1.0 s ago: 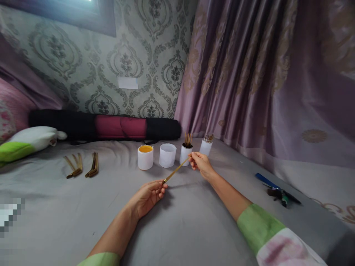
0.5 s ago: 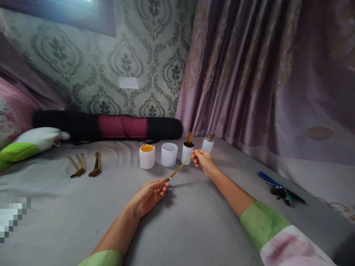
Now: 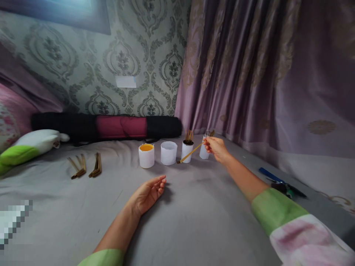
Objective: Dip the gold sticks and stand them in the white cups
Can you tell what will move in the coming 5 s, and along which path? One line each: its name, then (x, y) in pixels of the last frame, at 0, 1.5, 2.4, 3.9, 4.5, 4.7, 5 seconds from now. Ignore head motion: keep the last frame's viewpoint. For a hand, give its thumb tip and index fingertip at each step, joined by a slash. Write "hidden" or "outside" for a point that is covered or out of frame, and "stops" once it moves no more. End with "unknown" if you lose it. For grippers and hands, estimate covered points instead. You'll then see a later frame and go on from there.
gold stick: (191, 152) (201, 133) (195, 136) (192, 139) stops
right hand: (206, 138)/(204, 140) (212, 119)/(210, 122) (197, 124)/(197, 127) (194, 130)/(194, 134) (193, 133)/(192, 136) (193, 134)/(193, 137) (195, 135)/(194, 137)

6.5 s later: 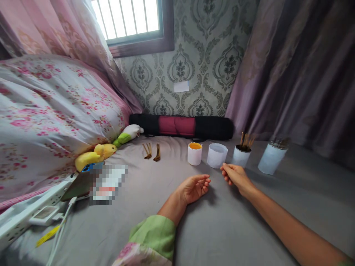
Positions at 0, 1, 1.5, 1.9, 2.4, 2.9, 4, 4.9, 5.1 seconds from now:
left hand: (208, 177)/(209, 177) (199, 170)/(199, 170) (176, 161)/(175, 160) unknown
right hand: (223, 165)/(222, 170) (220, 170)/(217, 176) stops

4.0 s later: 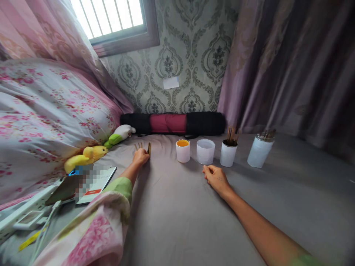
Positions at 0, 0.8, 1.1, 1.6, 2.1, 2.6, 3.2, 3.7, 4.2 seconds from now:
gold stick: hidden hidden hidden (149, 150) (149, 151) (151, 153) (153, 155) (165, 157) (171, 155)

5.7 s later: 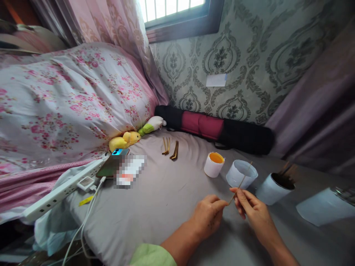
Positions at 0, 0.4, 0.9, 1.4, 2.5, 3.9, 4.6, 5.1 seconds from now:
gold stick: (240, 185) (241, 184) (240, 187) (239, 190) (246, 192) (247, 200) (250, 191) (265, 167)
left hand: (223, 208)/(232, 206) (222, 209)/(230, 207) (223, 209)/(230, 209) (226, 212)/(229, 209) (230, 211)/(231, 206) (232, 221)/(232, 213) (226, 211)/(228, 209) (224, 208)/(227, 207)
right hand: (238, 192)/(230, 188) (236, 193)/(230, 190) (233, 195)/(230, 193) (236, 193)/(231, 191) (243, 194)/(236, 194) (269, 176)/(260, 177) (275, 166)/(268, 170) (293, 141)/(285, 147)

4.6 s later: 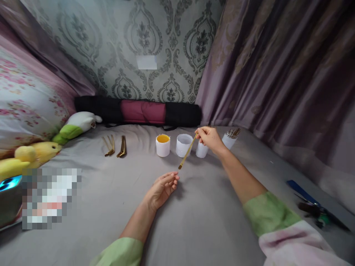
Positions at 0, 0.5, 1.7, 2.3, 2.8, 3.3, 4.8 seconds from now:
gold stick: (187, 153) (193, 132) (186, 136) (185, 137) (185, 137) (184, 138) (184, 134)
right hand: (197, 129)/(195, 134) (203, 108)/(201, 114) (188, 123)/(186, 126) (187, 124)/(185, 128) (186, 126)/(183, 128) (185, 128)/(183, 129) (175, 150)/(173, 154)

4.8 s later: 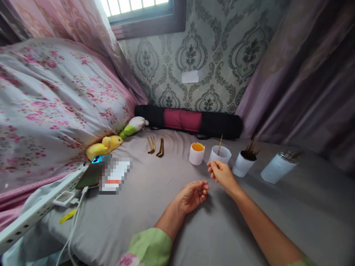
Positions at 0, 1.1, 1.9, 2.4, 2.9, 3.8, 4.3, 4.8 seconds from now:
right hand: (211, 162)/(208, 166) (210, 175)/(206, 179) stops

